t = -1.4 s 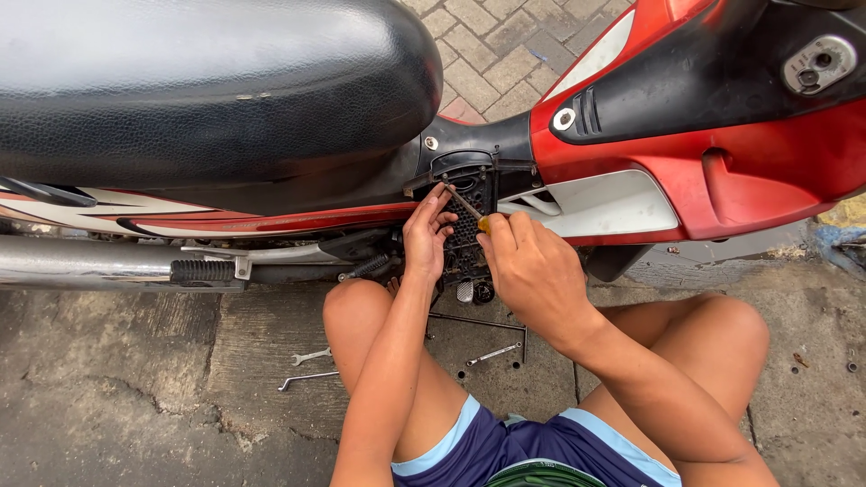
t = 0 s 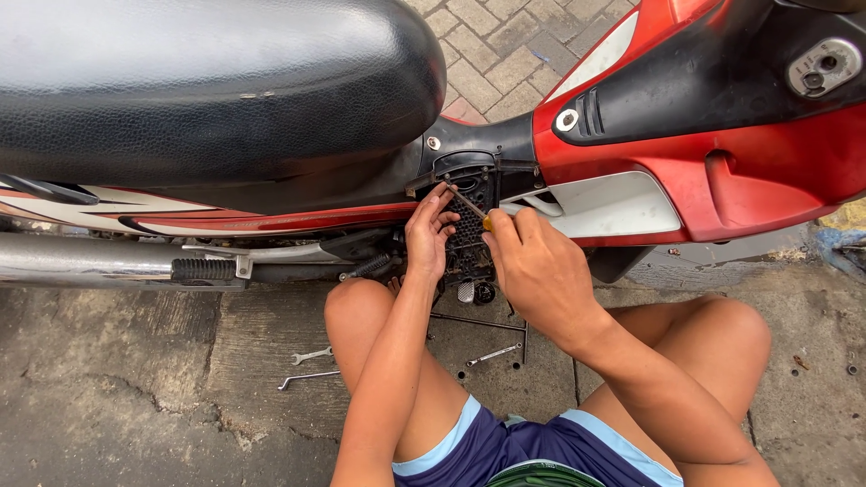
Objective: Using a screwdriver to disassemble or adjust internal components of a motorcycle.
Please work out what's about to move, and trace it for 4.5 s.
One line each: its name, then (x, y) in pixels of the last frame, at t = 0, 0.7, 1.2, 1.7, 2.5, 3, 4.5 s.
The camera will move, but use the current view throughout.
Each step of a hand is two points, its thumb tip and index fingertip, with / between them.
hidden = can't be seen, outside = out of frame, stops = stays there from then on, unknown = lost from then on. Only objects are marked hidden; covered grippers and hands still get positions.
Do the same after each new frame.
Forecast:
right hand: (486, 236)/(498, 214) (487, 238)/(494, 220) (487, 236)/(504, 216) (484, 240)/(493, 221) (481, 242)/(494, 213) (502, 234)/(500, 217) (518, 231)/(509, 214)

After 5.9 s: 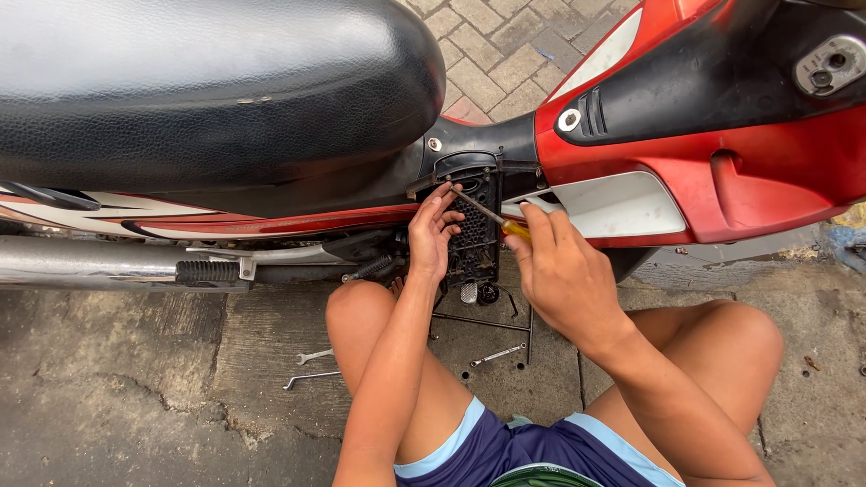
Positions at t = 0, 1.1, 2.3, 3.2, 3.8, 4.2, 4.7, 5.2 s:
yellow-handled screwdriver: (505, 225) (502, 231) (503, 236) (527, 260) (552, 342) (557, 343) (532, 327) (558, 316)
left hand: (438, 200)/(448, 184) (433, 199)/(448, 185) (433, 199)/(448, 185) (456, 212)/(459, 200) (487, 256)/(487, 248) (525, 341)/(522, 328) (517, 338)/(517, 333) (499, 337)/(492, 324)
right hand: (511, 238)/(527, 206) (515, 250)/(509, 231) (523, 260)/(512, 248) (556, 288)/(543, 281) (568, 368)/(562, 348) (535, 350)/(534, 340) (526, 345)/(524, 342) (552, 332)/(555, 336)

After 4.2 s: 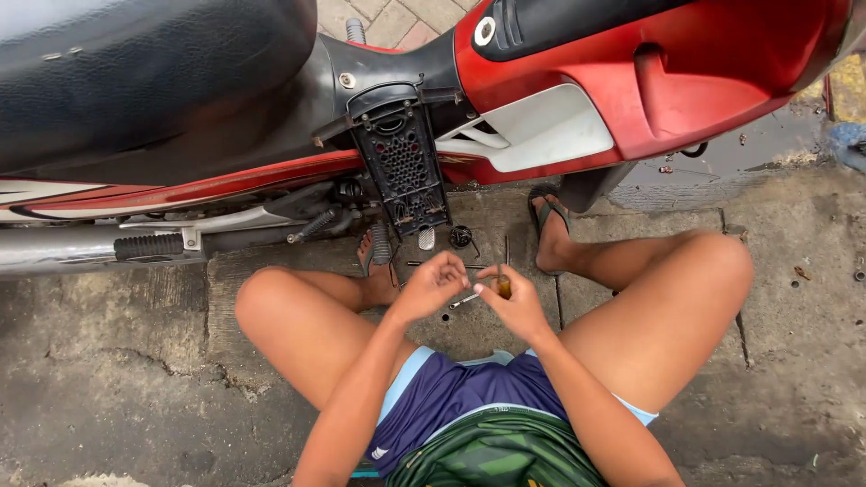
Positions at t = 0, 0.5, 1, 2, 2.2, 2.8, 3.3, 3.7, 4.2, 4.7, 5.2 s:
yellow-handled screwdriver: (501, 281) (484, 267) (523, 252) (492, 222) (489, 221) (512, 239) (476, 251) (425, 203) (392, 182) (388, 182) (364, 171)
left hand: (468, 282)/(466, 269) (467, 279)/(469, 274) (454, 280)/(449, 268) (452, 271)/(448, 261) (456, 270)/(451, 261) (421, 232)/(427, 225) (360, 172)/(360, 162) (364, 162)/(363, 145) (356, 157)/(360, 138) stops
right hand: (479, 291)/(478, 280) (478, 285)/(477, 282) (517, 268)/(521, 273) (480, 234)/(484, 239) (477, 232)/(480, 238) (513, 258)/(523, 250) (484, 283)/(487, 248) (439, 222)/(435, 205) (407, 196)/(398, 184) (403, 197)/(397, 183) (363, 180)/(370, 164)

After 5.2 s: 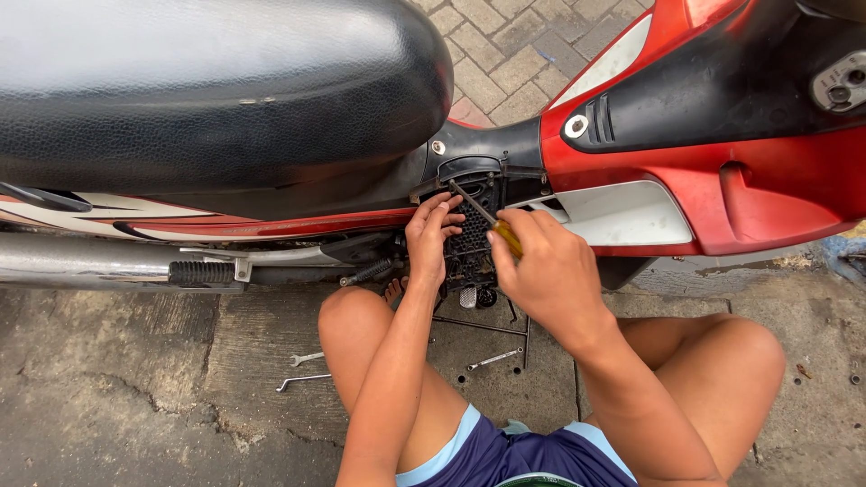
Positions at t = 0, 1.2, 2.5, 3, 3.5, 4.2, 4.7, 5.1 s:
yellow-handled screwdriver: (495, 225) (464, 203) (487, 227) (493, 239) (504, 238) (500, 229) (505, 219) (497, 214)
left hand: (443, 207)/(449, 195) (458, 208)/(449, 176) (458, 214)/(457, 208) (463, 193)/(482, 202) (468, 193)/(483, 200) (450, 212)/(458, 199) (451, 214)/(454, 195) (452, 214)/(446, 194)
right hand: (495, 233)/(501, 219) (466, 239)/(468, 240) (515, 268)/(504, 247) (537, 284)/(499, 261) (512, 271)/(541, 251) (530, 251)/(517, 241) (508, 231)/(532, 209) (509, 229)/(511, 215)

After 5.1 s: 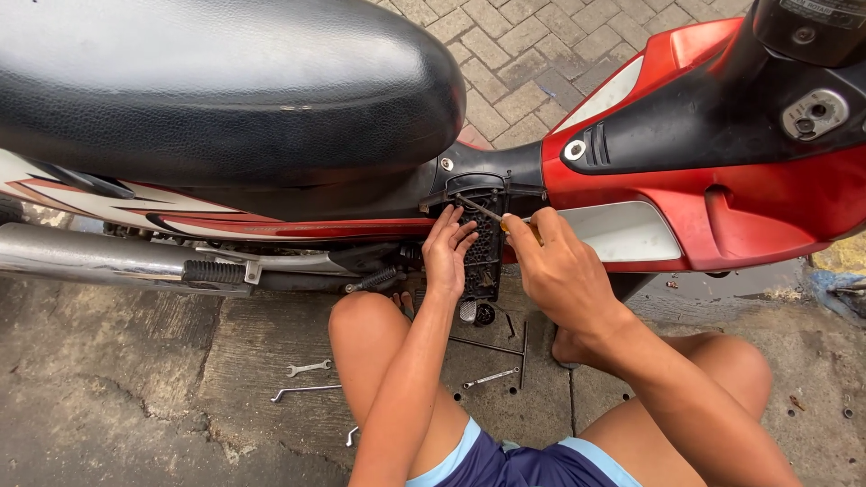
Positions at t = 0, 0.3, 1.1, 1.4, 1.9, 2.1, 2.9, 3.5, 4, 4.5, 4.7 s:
yellow-handled screwdriver: (501, 221) (494, 215) (490, 211) (497, 213) (493, 214) (495, 216) (478, 204) (480, 209) (489, 209) (485, 206) (483, 203)
right hand: (511, 234)/(513, 221) (512, 233)/(504, 219) (505, 227)/(499, 213) (508, 223)/(510, 207) (507, 235)/(506, 216) (509, 227)/(513, 218) (499, 226)/(491, 212) (491, 226)/(496, 226) (501, 211)/(512, 207) (504, 218)/(504, 219) (500, 218)/(497, 213)

